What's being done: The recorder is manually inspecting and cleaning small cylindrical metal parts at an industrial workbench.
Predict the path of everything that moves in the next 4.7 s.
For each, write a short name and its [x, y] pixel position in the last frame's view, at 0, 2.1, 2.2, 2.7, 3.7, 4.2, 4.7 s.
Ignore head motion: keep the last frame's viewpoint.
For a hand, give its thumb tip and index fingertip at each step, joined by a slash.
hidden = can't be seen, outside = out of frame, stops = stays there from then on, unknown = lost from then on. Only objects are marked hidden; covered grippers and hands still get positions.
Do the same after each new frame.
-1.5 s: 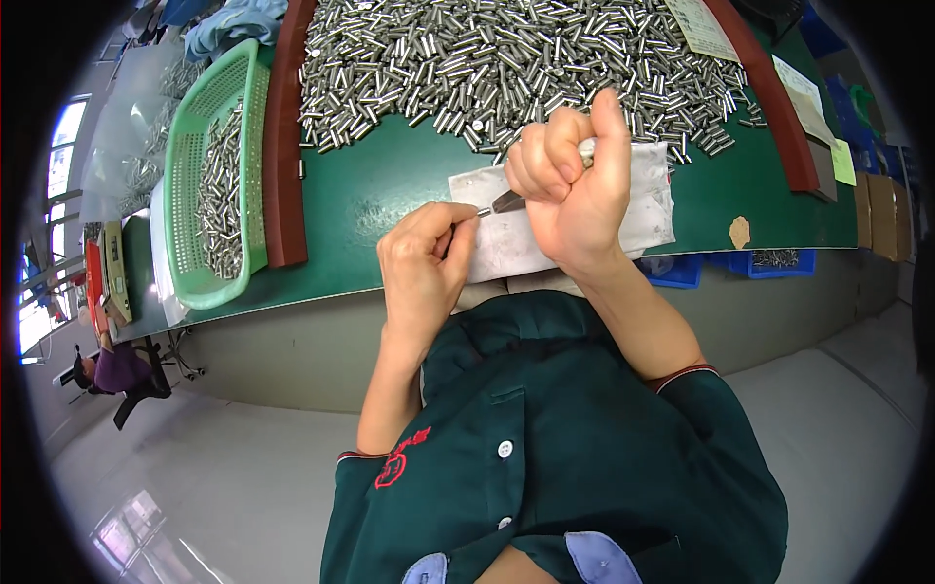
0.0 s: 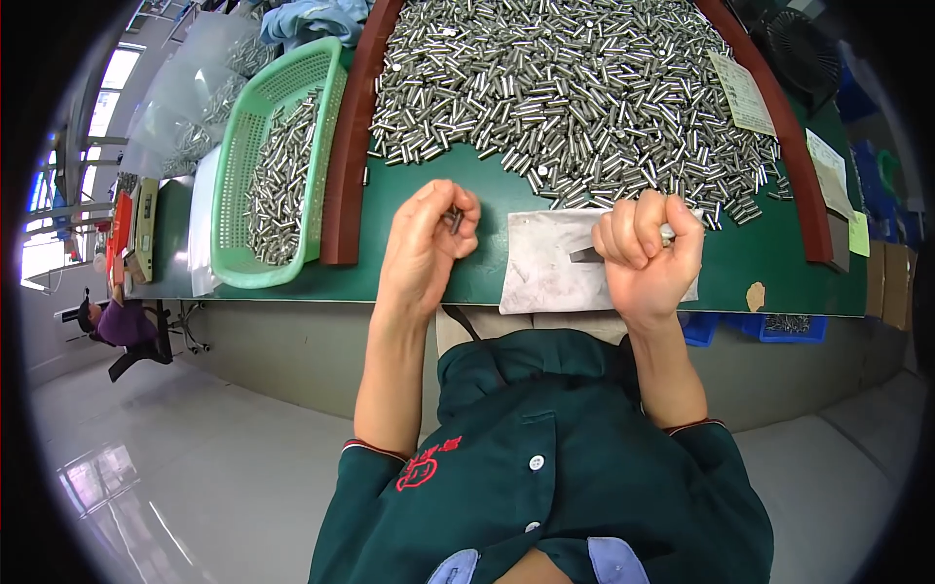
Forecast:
metal scraper tool with wrapped handle: [617, 245] [615, 241] [620, 246] [620, 247] [620, 248] [588, 241] hidden
small bunch of steel pins: [453, 220] [449, 223] [461, 212] [433, 245] [514, 245] [523, 256] [524, 255]
left hand: [445, 188]/[465, 199] [455, 213]/[466, 198] [458, 212]/[470, 199] [449, 235]/[447, 226] [509, 249]/[500, 245] [514, 265]/[508, 261] [513, 262]/[507, 261]
right hand: [670, 196]/[654, 253] [667, 192]/[652, 244] [677, 196]/[658, 250] [619, 239]/[618, 288] [676, 208]/[651, 262] [642, 184]/[628, 241] unknown

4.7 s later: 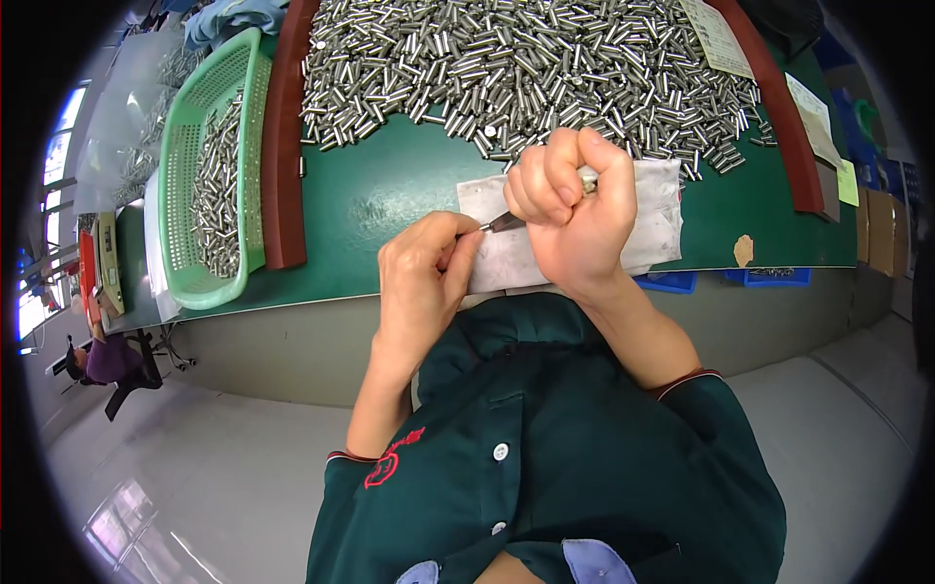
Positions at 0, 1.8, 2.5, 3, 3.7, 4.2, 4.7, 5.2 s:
small bunch of steel pins: [481, 228] [397, 227] hidden hidden hidden [391, 232] [392, 228] hidden
small steel pin: hidden hidden [438, 144] [420, 184] [375, 191] [380, 182] [386, 185] hidden
left hand: [469, 237]/[462, 237] [382, 181]/[416, 192] [422, 160]/[415, 159] [407, 193]/[415, 186] [362, 188]/[378, 192] [358, 185]/[375, 188] [367, 191]/[386, 179] [221, 225]/[236, 206]

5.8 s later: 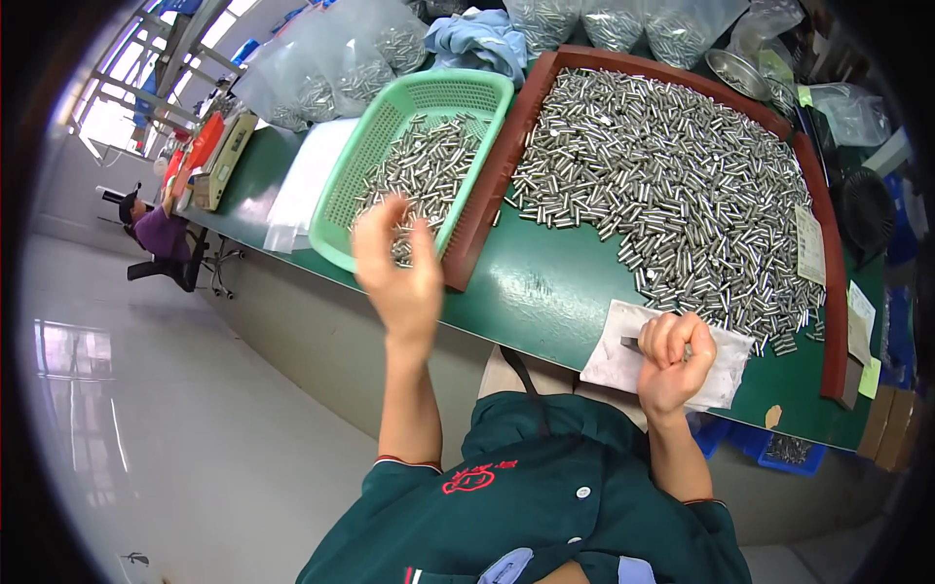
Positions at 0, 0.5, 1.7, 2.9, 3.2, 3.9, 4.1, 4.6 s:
small steel pin: hidden hidden [556, 262] [606, 335] [605, 335] [606, 336] [606, 336] [573, 287]
left hand: [420, 224]/[402, 202] [548, 230]/[547, 222] [548, 265]/[545, 261] [594, 336]/[596, 330] [594, 336]/[596, 330] [596, 336]/[595, 334] [595, 337]/[594, 335] [564, 273]/[582, 277]
right hand: [700, 323]/[673, 356] [687, 322]/[665, 355] [686, 321]/[665, 356] [701, 299]/[681, 335] [698, 297]/[679, 334] [663, 306]/[647, 345] [662, 311]/[647, 349] [678, 308]/[659, 346]

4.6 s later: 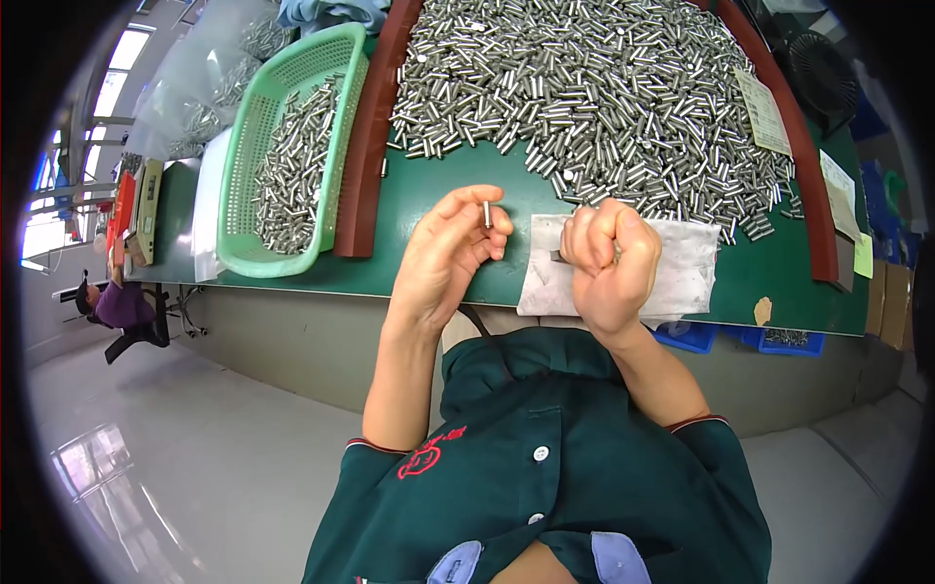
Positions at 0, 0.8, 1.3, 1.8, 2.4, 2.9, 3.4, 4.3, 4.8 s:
small steel pin: hidden [469, 166] [480, 189] [541, 257] [542, 257] [543, 258] [543, 258] [476, 211] hidden
left hand: [471, 202]/[496, 201] [458, 174]/[449, 170] [471, 196]/[463, 196] [529, 265]/[523, 260] [528, 265]/[522, 261] [530, 265]/[524, 261] [529, 266]/[524, 262] [463, 207]/[482, 197] [470, 147]/[449, 149]
right hand: [616, 210]/[603, 261] [620, 212]/[607, 263] [619, 211]/[607, 262] [635, 196]/[615, 246] [638, 191]/[621, 241] [637, 193]/[621, 244] [627, 195]/[613, 245] [643, 209]/[630, 258] [640, 208]/[628, 257]

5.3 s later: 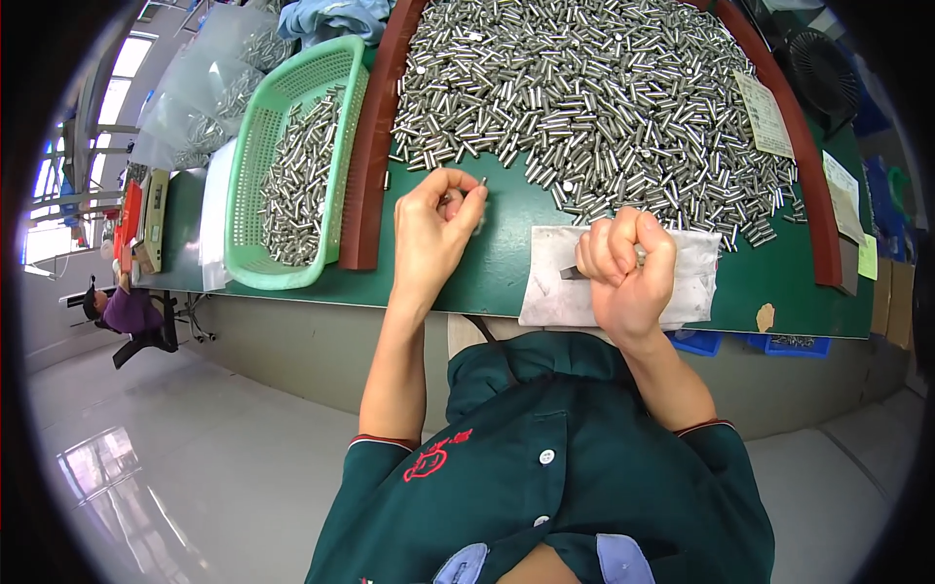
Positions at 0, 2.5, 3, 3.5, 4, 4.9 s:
metal scraper tool with wrapped handle: [598, 267] [603, 267] [597, 269] [592, 271] [588, 258] [619, 273]
small steel pin: [482, 182] [543, 275] [545, 275] [543, 276] [550, 262] [503, 230]
left hand: [473, 193]/[466, 194] [530, 281]/[525, 277] [532, 282]/[526, 278] [531, 283]/[525, 279] [532, 274]/[527, 270] [487, 224]/[510, 215]

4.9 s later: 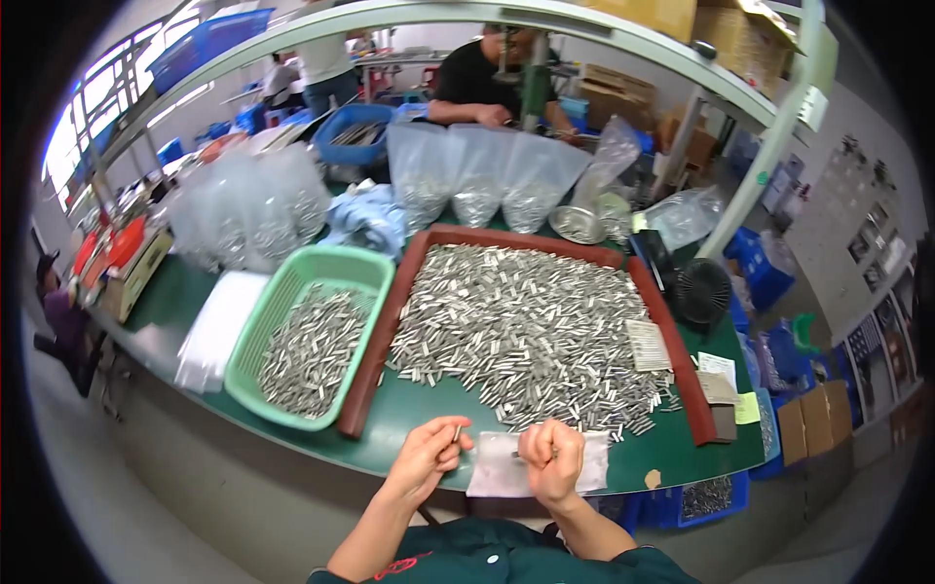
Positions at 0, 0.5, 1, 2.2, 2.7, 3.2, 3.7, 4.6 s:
metal scraper tool with wrapped handle: [535, 454] [525, 457] [515, 460] [505, 466] [502, 473] [503, 471] [504, 469] [474, 442]
left hand: [446, 428]/[461, 425] [318, 350]/[306, 325] [486, 476]/[473, 456] [484, 478]/[479, 469] [484, 480]/[478, 472] [482, 477]/[477, 470] [482, 478]/[478, 468] [462, 459]/[451, 454]
right hand: [551, 428]/[543, 460] [530, 451]/[529, 480] [531, 430]/[519, 459] [519, 439]/[506, 470] [515, 447]/[504, 477] [525, 446]/[510, 476] [526, 444]/[512, 474] [548, 503]/[542, 521]

